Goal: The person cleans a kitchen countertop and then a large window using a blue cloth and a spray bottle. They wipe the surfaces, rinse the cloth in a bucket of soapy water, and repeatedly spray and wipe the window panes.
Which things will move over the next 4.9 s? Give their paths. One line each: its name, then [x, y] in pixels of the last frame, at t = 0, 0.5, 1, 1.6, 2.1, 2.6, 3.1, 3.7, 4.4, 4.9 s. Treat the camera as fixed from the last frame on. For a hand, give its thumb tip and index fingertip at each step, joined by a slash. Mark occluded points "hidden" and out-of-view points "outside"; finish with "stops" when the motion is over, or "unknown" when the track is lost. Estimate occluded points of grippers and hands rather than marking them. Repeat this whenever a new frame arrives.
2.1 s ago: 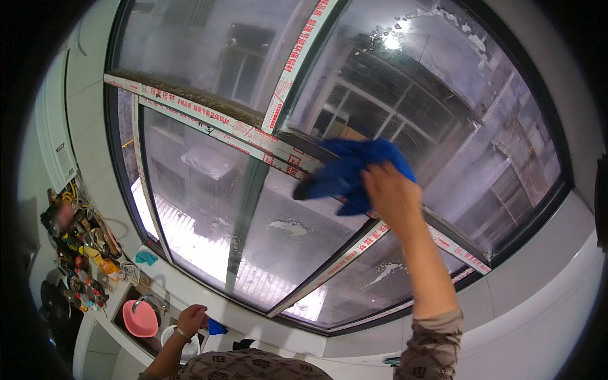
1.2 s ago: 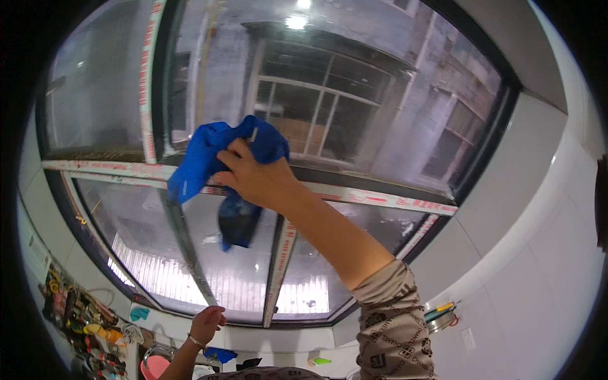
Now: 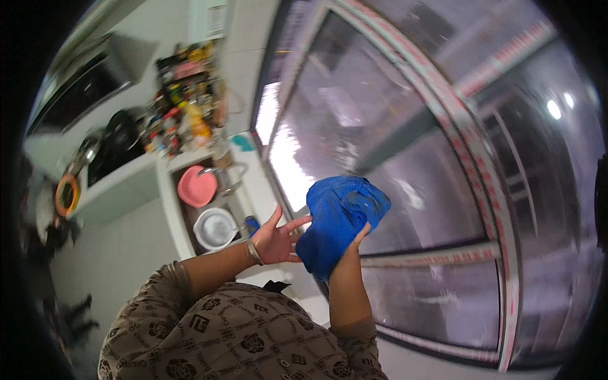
blue cleaning cloth: [339, 218] [216, 197] [167, 222] [162, 232] [162, 237] [162, 233] [190, 218] [232, 193] [521, 264] [465, 124]
left hand: [280, 205]/[313, 221] [187, 230]/[217, 224] [150, 258]/[175, 244] [148, 277]/[168, 257] [144, 281]/[163, 259] [144, 279]/[164, 257] [158, 250]/[185, 235] [190, 197]/[227, 186] [395, 222]/[417, 191] [366, 189]/[383, 170]
right hand: [371, 208]/[346, 194] [220, 167]/[217, 165] [170, 187]/[165, 189] [165, 198]/[155, 203] [166, 203]/[158, 209] [167, 200]/[155, 207] [207, 190]/[191, 190] [255, 183]/[241, 163] [511, 269]/[544, 257] [465, 120]/[475, 105]

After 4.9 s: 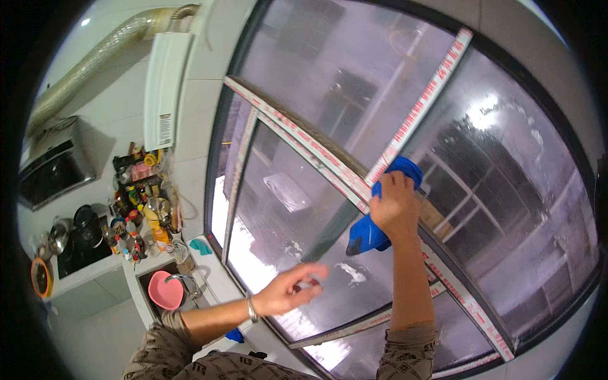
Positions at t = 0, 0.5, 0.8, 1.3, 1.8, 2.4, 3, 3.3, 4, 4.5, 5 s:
blue cleaning cloth: [382, 204] [380, 205] [421, 209] [509, 109] [568, 241] [474, 128] [572, 303] [527, 338] hidden hidden hidden
left hand: [312, 282]/[322, 264] [267, 124]/[279, 109] [306, 240]/[329, 227] [320, 275]/[337, 266] [254, 265]/[265, 261] [373, 272]/[390, 270] [442, 254]/[455, 254] [425, 274]/[441, 278] [457, 250]/[469, 248] [455, 251]/[467, 250] [452, 252]/[462, 251]
right hand: [381, 200]/[386, 185] [379, 198]/[383, 186] [442, 210]/[454, 200] [500, 112]/[509, 96] [552, 242]/[566, 241] [477, 130]/[472, 117] [564, 305]/[571, 300] [516, 340]/[518, 342] unknown

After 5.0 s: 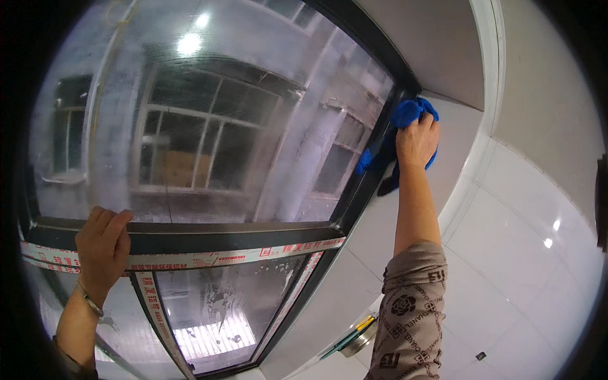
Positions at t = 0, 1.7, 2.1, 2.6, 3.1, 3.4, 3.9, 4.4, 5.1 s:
blue cleaning cloth: [405, 128] [152, 247] [166, 287] [299, 237] [242, 243] [186, 245] [206, 265] hidden [49, 303]
left hand: [119, 226]/[125, 215] [104, 304]/[103, 287] [137, 326]/[124, 289] [287, 205]/[285, 199] [219, 180]/[221, 173] [162, 159]/[167, 138] [137, 260]/[142, 248] unknown
right hand: [409, 120]/[413, 116] [134, 223]/[155, 234] [199, 210]/[196, 238] [328, 205]/[342, 213] [269, 221]/[284, 227] [254, 221]/[262, 221] [263, 232]/[269, 230] [37, 250]/[48, 235] [37, 241]/[37, 228]

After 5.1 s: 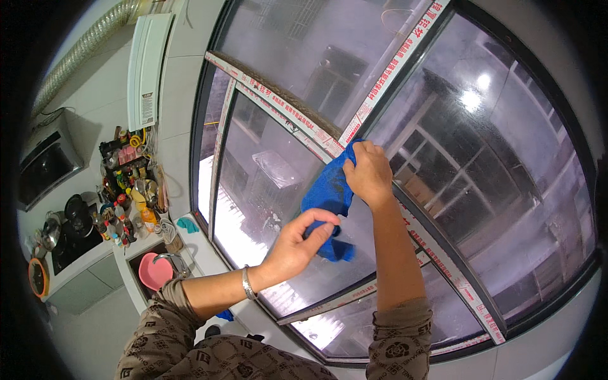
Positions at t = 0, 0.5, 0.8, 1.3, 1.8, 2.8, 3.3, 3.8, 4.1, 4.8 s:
blue cleaning cloth: [331, 196] [363, 157] [339, 173] [362, 206] [370, 204] [426, 363] [305, 301] [222, 308] [191, 300] [189, 313]
left hand: [331, 229]/[337, 224] [335, 184]/[341, 180] [313, 203]/[321, 197] [323, 222]/[330, 218] [346, 205]/[354, 202] [377, 340]/[383, 342] [267, 288]/[293, 300] [193, 304]/[201, 302] [175, 301]/[176, 299] [187, 325]/[187, 319]
right hand: [351, 158]/[356, 152] [380, 80]/[413, 80] [324, 141]/[360, 125] [403, 163]/[402, 149] [371, 185]/[380, 173] [451, 363]/[452, 345] [328, 283]/[309, 273] [249, 287]/[244, 286] [214, 295]/[214, 295] [202, 319]/[203, 319]

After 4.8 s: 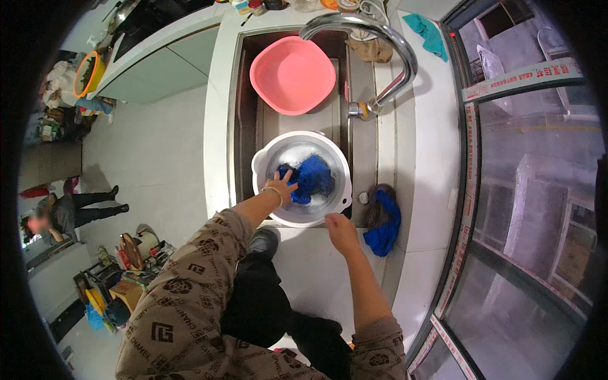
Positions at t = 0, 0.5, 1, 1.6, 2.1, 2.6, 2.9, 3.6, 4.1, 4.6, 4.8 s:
blue cleaning cloth: [308, 179] [306, 176] [306, 176] [305, 188] [300, 182] [293, 183] [300, 193] [309, 181] [294, 184] [289, 182] [302, 186]
left hand: [288, 199]/[297, 186] [317, 187]/[311, 181] [301, 177]/[303, 166] [302, 186]/[304, 187] [287, 166]/[291, 172] [303, 173]/[314, 175] [291, 173]/[293, 177] [303, 184]/[299, 177] [284, 162]/[294, 167] [296, 173]/[307, 174] [296, 171]/[298, 174]
right hand: [328, 220]/[328, 218] [347, 208]/[346, 205] [343, 202]/[342, 197] [308, 203]/[318, 183] [297, 198]/[307, 184] [290, 164]/[302, 175] [316, 177]/[325, 181] [313, 204]/[317, 193] [301, 200]/[316, 173] [279, 186]/[297, 179] [315, 186]/[326, 179]

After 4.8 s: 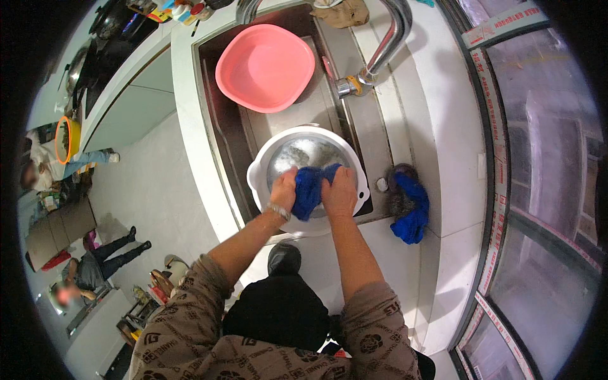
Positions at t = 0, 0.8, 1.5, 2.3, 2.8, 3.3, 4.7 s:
blue cleaning cloth: [310, 188] [311, 191] [313, 180] [300, 177] [292, 213] [303, 194] [302, 209]
left hand: [298, 173]/[302, 175] [300, 205]/[311, 198] [308, 184]/[306, 177] [272, 179]/[272, 168] [296, 184]/[314, 190] [265, 179]/[301, 179] [284, 192]/[314, 204]
right hand: [324, 184]/[334, 173] [320, 207]/[324, 171] [329, 212]/[332, 195] [312, 204]/[318, 185] [296, 239]/[296, 212] [326, 183]/[328, 161] [309, 187]/[305, 174]

